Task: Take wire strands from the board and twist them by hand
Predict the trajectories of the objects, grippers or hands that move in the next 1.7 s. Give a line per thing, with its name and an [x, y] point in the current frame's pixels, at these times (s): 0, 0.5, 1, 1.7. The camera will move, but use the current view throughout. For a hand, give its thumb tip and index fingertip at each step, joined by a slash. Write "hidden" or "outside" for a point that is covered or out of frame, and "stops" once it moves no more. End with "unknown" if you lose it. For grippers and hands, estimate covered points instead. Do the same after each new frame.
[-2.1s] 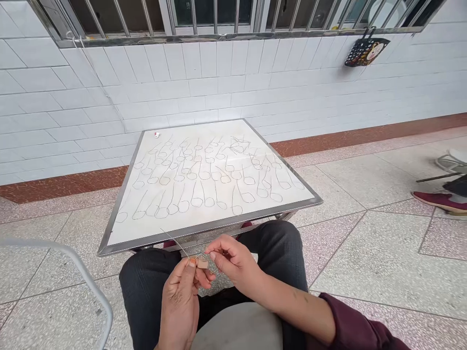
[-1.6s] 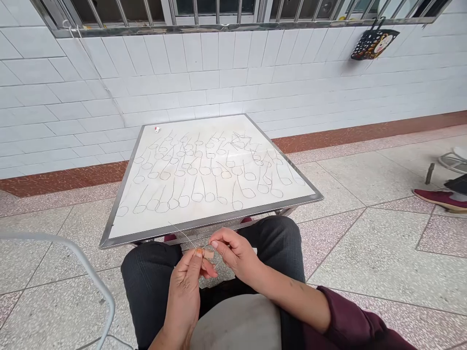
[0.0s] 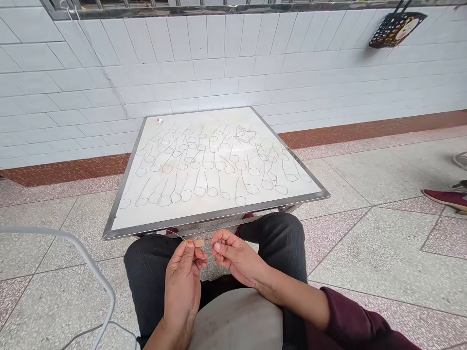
thin wire strand: [193, 242] [194, 241] [194, 245] [206, 222]
left hand: [196, 242]/[198, 251] [198, 243]/[200, 252] [196, 245]/[204, 261] [200, 236]/[208, 229]
right hand: [214, 245]/[215, 245] [218, 243]/[218, 244] [219, 241]/[220, 246] [223, 230]/[220, 228]

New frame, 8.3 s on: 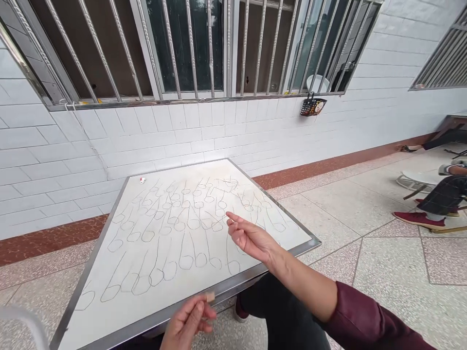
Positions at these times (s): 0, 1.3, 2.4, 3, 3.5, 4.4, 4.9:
thin wire strand: [227, 218] [221, 298] outside outside outside outside outside
right hand: [234, 224]/[230, 213] [223, 310]/[222, 324] [222, 332]/[215, 341] [223, 340]/[208, 310] outside/[204, 344] outside outside

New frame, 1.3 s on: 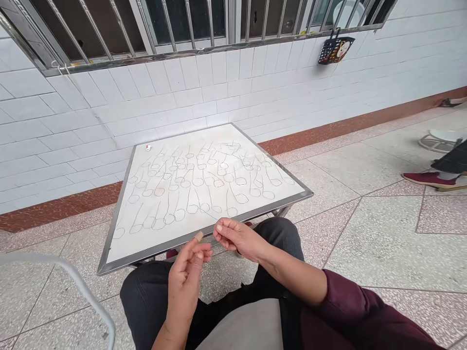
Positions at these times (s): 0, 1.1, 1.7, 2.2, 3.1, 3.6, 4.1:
thin wire strand: [215, 222] [197, 256] [204, 251] [211, 256] [213, 259] [216, 264] [213, 260]
left hand: [203, 252]/[204, 238] [186, 242]/[189, 237] [202, 250]/[208, 266] [208, 253]/[216, 268] [213, 257]/[219, 275] [220, 267]/[224, 292] [216, 267]/[229, 279]
right hand: [216, 227]/[216, 237] [216, 242]/[212, 248] [217, 246]/[206, 231] [217, 264]/[203, 249] [218, 253]/[213, 258] [209, 259]/[208, 268] [212, 232]/[216, 236]

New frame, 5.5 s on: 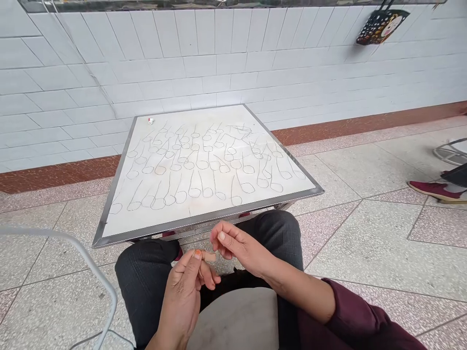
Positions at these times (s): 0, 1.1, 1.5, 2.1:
thin wire strand: [207, 252] [200, 246] [202, 244] [194, 241]
left hand: [202, 251]/[212, 262] [198, 246]/[205, 262] [204, 249]/[210, 242] [198, 245]/[206, 259]
right hand: [215, 234]/[212, 242] [214, 245]/[215, 247] [215, 241]/[209, 238] [211, 244]/[204, 240]

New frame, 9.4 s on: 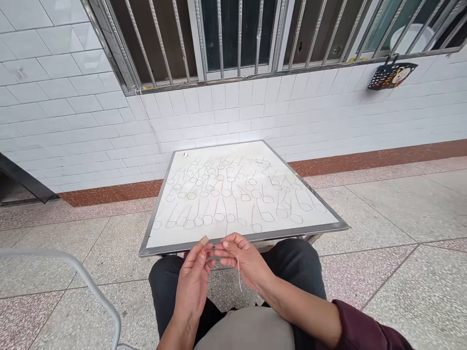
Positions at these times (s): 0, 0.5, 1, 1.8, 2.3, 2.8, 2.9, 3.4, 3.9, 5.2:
thin wire strand: [232, 257] [217, 246] [204, 244] [212, 247] [217, 253] stops
left hand: [204, 250]/[204, 240] [211, 249]/[213, 244] [204, 241]/[206, 243] [216, 247]/[222, 261] [222, 252]/[229, 267] [223, 254]/[225, 270] [221, 252]/[224, 267] [220, 254]/[226, 267] [222, 251]/[230, 262] [220, 258]/[225, 274]
right hand: [224, 241]/[224, 244] [221, 246]/[222, 249] [227, 242]/[223, 246] [230, 250]/[220, 239] [234, 265]/[217, 252] [229, 262]/[220, 257] [229, 257]/[226, 256] [230, 253]/[231, 263] [230, 253]/[228, 259] [232, 247]/[228, 258]

